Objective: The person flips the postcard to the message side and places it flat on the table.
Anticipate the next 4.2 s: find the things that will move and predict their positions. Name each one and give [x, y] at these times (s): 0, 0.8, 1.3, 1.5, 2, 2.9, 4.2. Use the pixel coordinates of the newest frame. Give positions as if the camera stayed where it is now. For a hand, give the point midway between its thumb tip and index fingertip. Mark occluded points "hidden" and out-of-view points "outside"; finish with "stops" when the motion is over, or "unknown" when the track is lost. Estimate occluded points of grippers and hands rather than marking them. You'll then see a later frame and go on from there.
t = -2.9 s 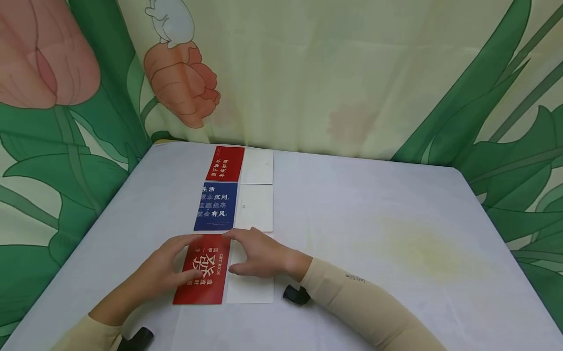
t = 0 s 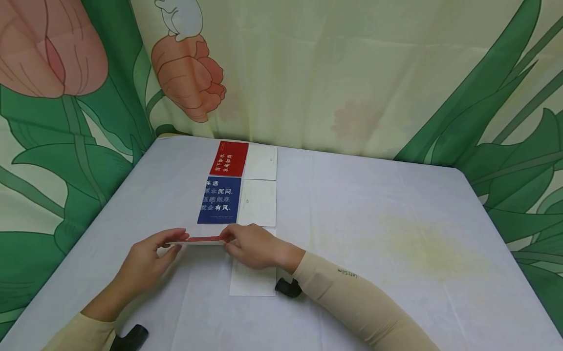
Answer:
red postcard with one large character: [199, 241] [200, 236] [203, 241] [205, 244] [207, 248] [208, 253] [208, 254]
left hand: [184, 239] [177, 237] [183, 240] [186, 241] [189, 248] [191, 254] [190, 254]

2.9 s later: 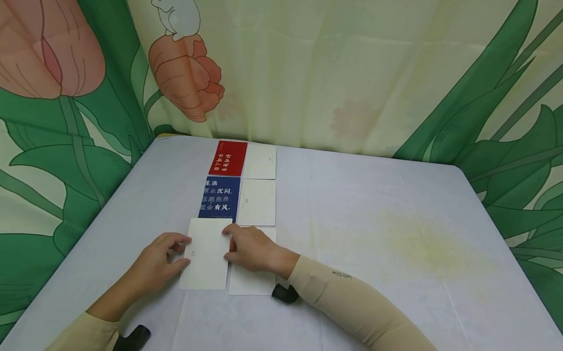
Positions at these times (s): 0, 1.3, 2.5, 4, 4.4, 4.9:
left hand: [191, 254] [190, 254] [190, 255] [190, 227] [199, 209] [211, 202]
right hand: [226, 246] [227, 248] [227, 249] [234, 225] [233, 206] [232, 203]

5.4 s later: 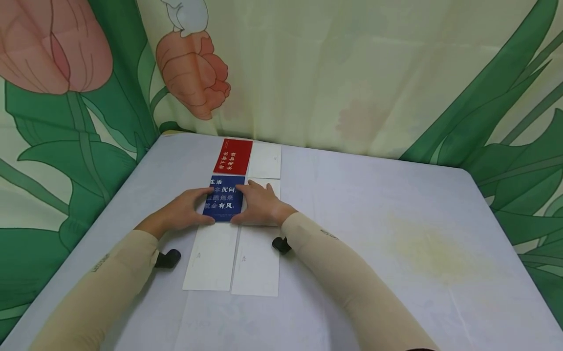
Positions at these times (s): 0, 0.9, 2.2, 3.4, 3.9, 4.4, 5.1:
blue postcard with white text: [223, 198] [223, 196] [222, 189] [220, 180] [220, 184] [211, 205] [212, 205]
right hand: [235, 204] [234, 205] [238, 193] [243, 176] [241, 178] [235, 184] [231, 197]

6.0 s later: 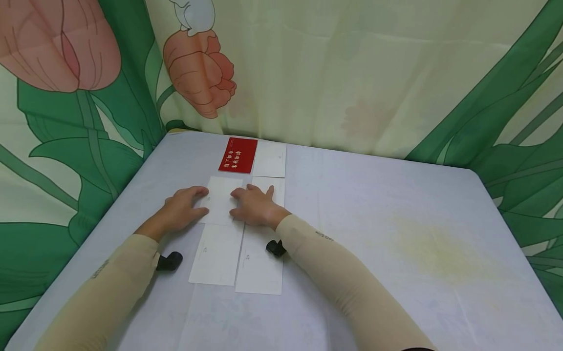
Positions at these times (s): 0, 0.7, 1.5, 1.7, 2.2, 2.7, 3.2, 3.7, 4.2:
left hand: [209, 200] [215, 205] [216, 200] [217, 200] [216, 201] [216, 201] [209, 185] [212, 169] [223, 162]
right hand: [233, 204] [238, 200] [241, 200] [241, 201] [243, 202] [243, 203] [247, 197] [260, 178] [255, 163]

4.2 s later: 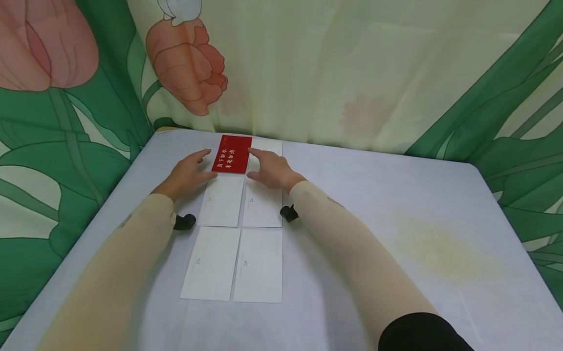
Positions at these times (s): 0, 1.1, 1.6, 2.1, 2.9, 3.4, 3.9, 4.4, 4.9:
left hand: [215, 162] [223, 164] [223, 165] [215, 161] [212, 151] [209, 147] [213, 148] [218, 148] [218, 150]
right hand: [250, 163] [242, 165] [242, 163] [238, 157] [248, 151] [249, 140] [247, 144] [251, 147] [250, 151]

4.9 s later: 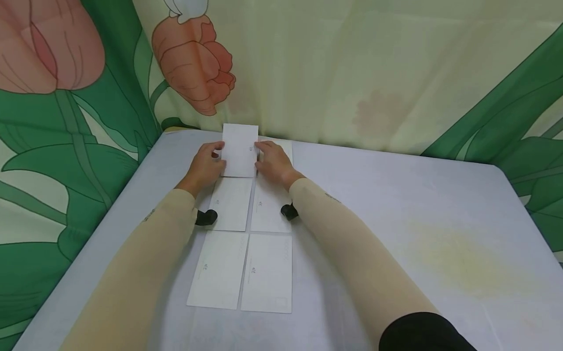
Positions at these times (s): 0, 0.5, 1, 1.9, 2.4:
left hand: [226, 151] [225, 154] [227, 158] [230, 167] [230, 168]
right hand: [259, 152] [258, 159] [257, 163] stops

